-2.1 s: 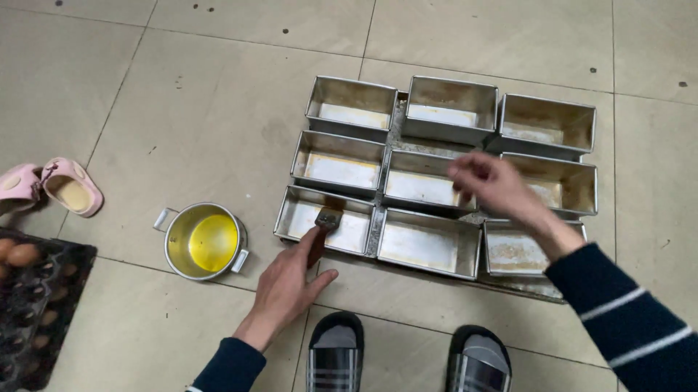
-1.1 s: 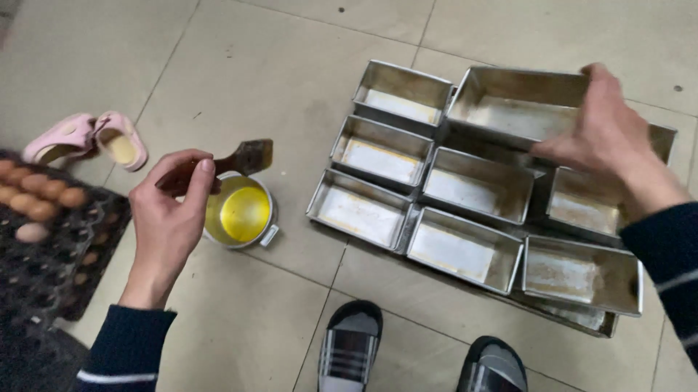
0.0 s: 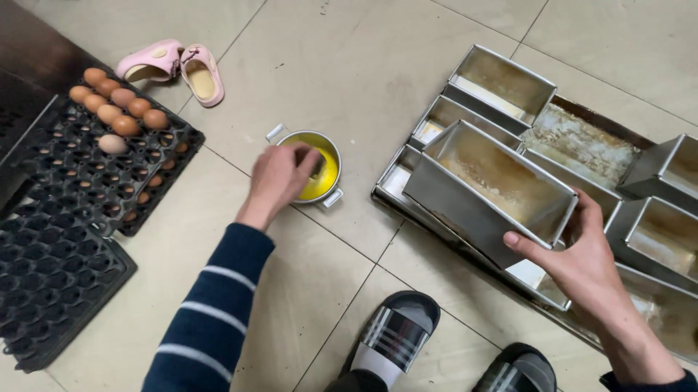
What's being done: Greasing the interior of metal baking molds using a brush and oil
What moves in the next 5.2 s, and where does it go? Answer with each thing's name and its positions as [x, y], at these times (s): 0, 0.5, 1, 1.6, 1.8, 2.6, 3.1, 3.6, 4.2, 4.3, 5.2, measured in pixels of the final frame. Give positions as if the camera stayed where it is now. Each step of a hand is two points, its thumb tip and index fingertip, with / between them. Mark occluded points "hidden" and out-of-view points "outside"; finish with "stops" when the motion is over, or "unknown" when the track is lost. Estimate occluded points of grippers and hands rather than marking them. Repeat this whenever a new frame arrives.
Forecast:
wooden-handled pastry brush: [316, 167] [316, 163] [308, 168] [434, 193] [454, 224] hidden hidden hidden [465, 256] [461, 231] [452, 177]
rectangular metal loaf mold: [493, 194] [501, 193] [501, 192] [466, 227] [465, 223] [469, 226] [471, 228] [473, 223] [476, 226] [474, 227] [487, 220]
left hand: [314, 156]/[312, 158] [315, 163]/[318, 162] [300, 172]/[303, 166] [451, 212]/[452, 209] [476, 224]/[476, 223] [490, 225]/[484, 227] [481, 224]/[478, 235] [482, 229]/[482, 234] [477, 246]/[480, 248] [478, 239]/[479, 238] [471, 206]/[472, 201]
right hand: [511, 244]/[575, 194] [510, 245]/[581, 197] [503, 255]/[594, 191] [464, 294]/[536, 230] [461, 292]/[536, 231] [463, 297]/[541, 234] [467, 300]/[547, 238] [471, 295]/[553, 235] [478, 299]/[553, 231] [476, 302]/[550, 234] [476, 292]/[565, 240]

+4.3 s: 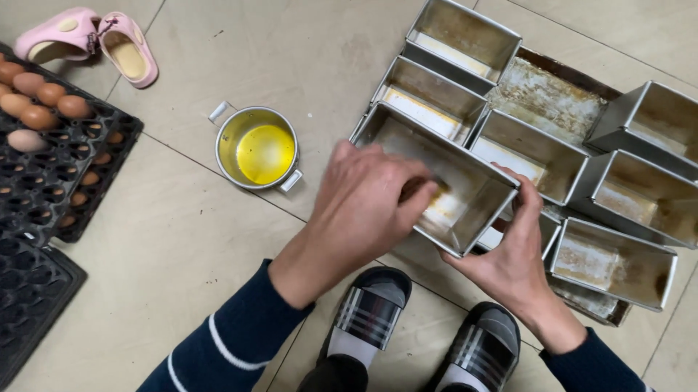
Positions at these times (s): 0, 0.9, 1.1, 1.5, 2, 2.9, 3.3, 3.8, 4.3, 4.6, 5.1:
wooden-handled pastry brush: [419, 187] [401, 126] [416, 151] [413, 153] [427, 158] [435, 187] [438, 200] [409, 171] [449, 205] [457, 208] hidden
rectangular metal loaf mold: [434, 177] [446, 169] [444, 171] [431, 174] [437, 175] [427, 186] [424, 184] [424, 181] [431, 177] stops
left hand: [438, 194]/[439, 192] [426, 158]/[427, 151] [430, 182]/[435, 164] [418, 185]/[423, 170] [425, 191]/[430, 175] [410, 189]/[419, 195] [421, 203]/[427, 211] [418, 198]/[421, 199] [435, 209]/[442, 205] [442, 216]/[449, 211] [425, 189]/[426, 192]
right hand: [446, 252]/[516, 171] [444, 243]/[532, 176] [446, 241]/[532, 175] [437, 245]/[523, 178] [438, 246]/[525, 183] [429, 248]/[506, 181] [429, 247]/[504, 180] [430, 245]/[507, 180] [437, 240]/[519, 181] [433, 247]/[518, 182] [433, 247]/[518, 184]

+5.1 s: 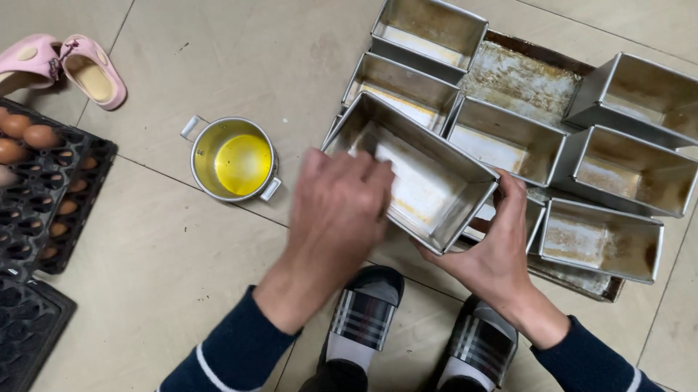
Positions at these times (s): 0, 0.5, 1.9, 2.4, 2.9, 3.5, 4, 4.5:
wooden-handled pastry brush: hidden hidden [432, 203] [368, 152] [220, 151] [227, 153] [217, 169] [344, 188]
rectangular metal loaf mold: [410, 172] [413, 171] [415, 172] [415, 172] [421, 164] [432, 165] [437, 160] [416, 186]
left hand: [395, 189]/[398, 191] [446, 208]/[446, 213] [417, 205]/[423, 196] [395, 189]/[400, 175] [206, 146]/[218, 142] [218, 151]/[225, 150] [204, 167]/[210, 160] [357, 174]/[361, 167]
right hand: [421, 243]/[500, 169] [431, 233]/[502, 169] [430, 240]/[510, 169] [425, 245]/[502, 165] [430, 232]/[509, 147] [445, 226]/[523, 150] [448, 226]/[530, 142] [430, 253]/[488, 151]

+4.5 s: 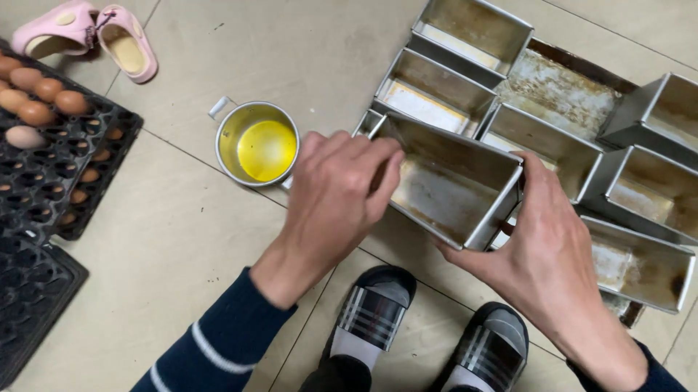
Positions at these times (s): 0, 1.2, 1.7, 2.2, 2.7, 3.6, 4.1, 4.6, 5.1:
wooden-handled pastry brush: [381, 172] [397, 199] [369, 167] [389, 194] [379, 196] [389, 203] [366, 172] [398, 198] [370, 158]
rectangular metal loaf mold: [445, 181] [432, 190] [436, 191] [422, 193] [427, 188] [434, 181] [437, 188] [441, 180] [444, 185]
left hand: [397, 159]/[400, 153] [405, 168]/[410, 174] [394, 153]/[397, 159] [395, 172]/[394, 183] [404, 187]/[394, 190] [407, 188]/[390, 205] [384, 157]/[387, 169] [406, 161]/[411, 170] [397, 141]/[404, 148]
right hand: [450, 249]/[524, 152] [428, 258]/[520, 168] [435, 262]/[512, 167] [438, 268]/[499, 158] [455, 262]/[492, 150] [464, 254]/[499, 149] [451, 258]/[524, 149] [443, 257]/[538, 161] [447, 261]/[534, 164]

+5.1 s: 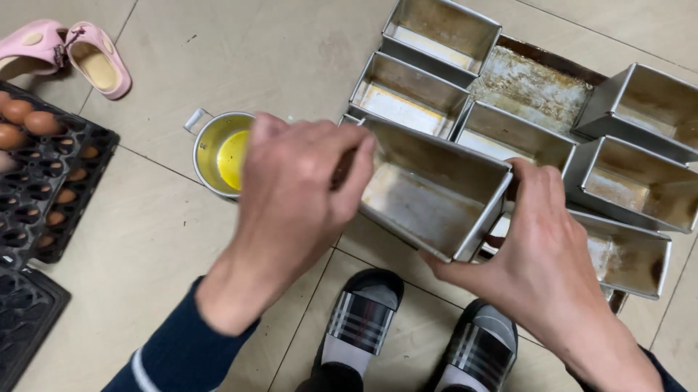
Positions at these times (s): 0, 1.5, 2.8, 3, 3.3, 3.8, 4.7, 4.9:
wooden-handled pastry brush: [344, 167] [199, 106] [312, 178] [481, 191] [530, 203] [539, 202] [518, 193] [534, 211]
rectangular metal loaf mold: [428, 187] [459, 140] [483, 112] [468, 124] [510, 105] [499, 108] [489, 126] [507, 126]
left hand: [369, 147]/[377, 154] [184, 101]/[192, 98] [294, 198]/[306, 181] [487, 228]/[485, 190] [537, 254]/[540, 219] [547, 274]/[553, 242] [519, 253]/[528, 224] [541, 256]/[538, 246]
right hand: [436, 264]/[516, 161] [460, 226]/[556, 145] [460, 194]/[564, 148] [477, 212]/[551, 171] [514, 211]/[584, 183] [541, 180]/[592, 158] [505, 204]/[598, 186] [506, 201]/[603, 183]

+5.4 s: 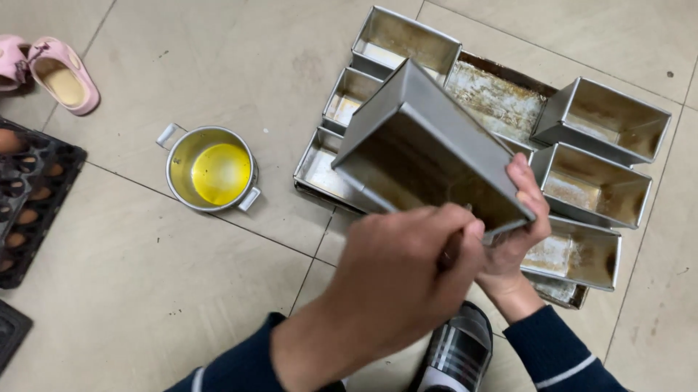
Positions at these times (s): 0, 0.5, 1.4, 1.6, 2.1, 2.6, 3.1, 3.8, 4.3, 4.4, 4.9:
wooden-handled pastry brush: [452, 248] [437, 209] [474, 194] [499, 234] [482, 215] [500, 241] [441, 184] [222, 174] [180, 150] [191, 170] [369, 224]
rectangular metal loaf mold: [431, 152] [424, 151] [454, 142] [466, 138] [441, 142] [460, 140] [436, 142] [440, 143] [446, 143] [445, 143] [408, 172]
left hand: [463, 221]/[460, 236] [455, 198]/[454, 217] [483, 242]/[474, 232] [499, 290]/[500, 275] [495, 271]/[501, 244] [501, 301]/[517, 274] [439, 238]/[454, 213] [212, 168]/[213, 170] [175, 160]/[176, 151] [198, 174]/[198, 166] [345, 249]/[363, 223]
right hand: [464, 204]/[520, 196] [436, 215]/[518, 197] [482, 212]/[549, 190] [505, 209]/[560, 184] [499, 220]/[542, 188] [474, 217]/[537, 190] [439, 221]/[526, 162] [446, 214]/[516, 142] [450, 216]/[523, 145] [449, 215]/[523, 142] [436, 225]/[469, 142]

